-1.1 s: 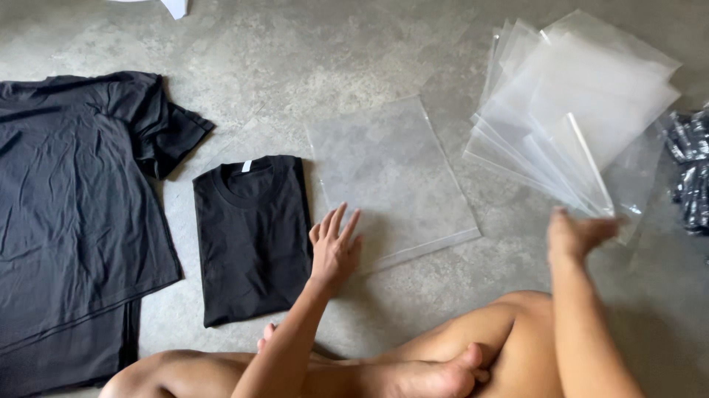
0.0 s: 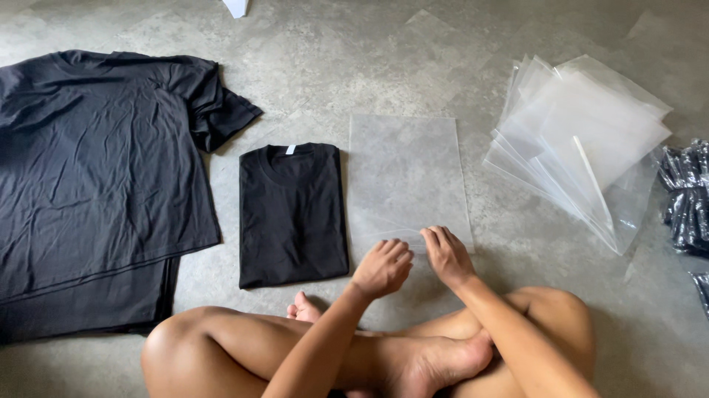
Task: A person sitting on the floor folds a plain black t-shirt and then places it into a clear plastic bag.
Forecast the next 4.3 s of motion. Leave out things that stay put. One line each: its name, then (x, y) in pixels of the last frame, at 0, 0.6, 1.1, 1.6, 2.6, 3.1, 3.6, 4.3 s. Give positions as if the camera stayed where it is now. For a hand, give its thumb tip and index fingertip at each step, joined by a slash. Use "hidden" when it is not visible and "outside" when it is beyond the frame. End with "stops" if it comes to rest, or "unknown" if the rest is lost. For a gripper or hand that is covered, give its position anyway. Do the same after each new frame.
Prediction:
folded black t-shirt: (292, 216) (292, 216) (292, 216) (292, 216) (292, 216) (289, 210) (286, 210) (306, 208)
left hand: (408, 264)/(409, 253) (403, 259)/(400, 230) (393, 253)/(395, 221) (382, 245)/(372, 220) (281, 234)/(265, 231) (257, 224)/(226, 215) (259, 220)/(251, 194) (300, 221)/(296, 190)
right hand: (428, 238)/(423, 233) (415, 240)/(425, 212) (408, 251)/(405, 247) (419, 236)/(432, 204) (398, 238)/(388, 232) (328, 211)/(342, 206) (309, 205)/(318, 185) (314, 190)/(314, 183)

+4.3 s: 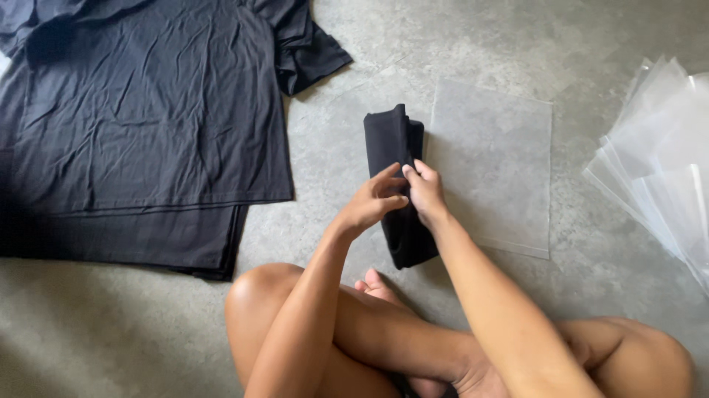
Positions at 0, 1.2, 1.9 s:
folded black t-shirt: (400, 186) (594, 257) (555, 286)
single clear plastic bag: (491, 168) (486, 142) (558, 129)
left hand: (405, 203)/(398, 164) (504, 191)/(499, 189) (572, 150)/(572, 148)
right hand: (406, 166)/(405, 157) (614, 246)/(619, 223) (558, 276)/(536, 251)

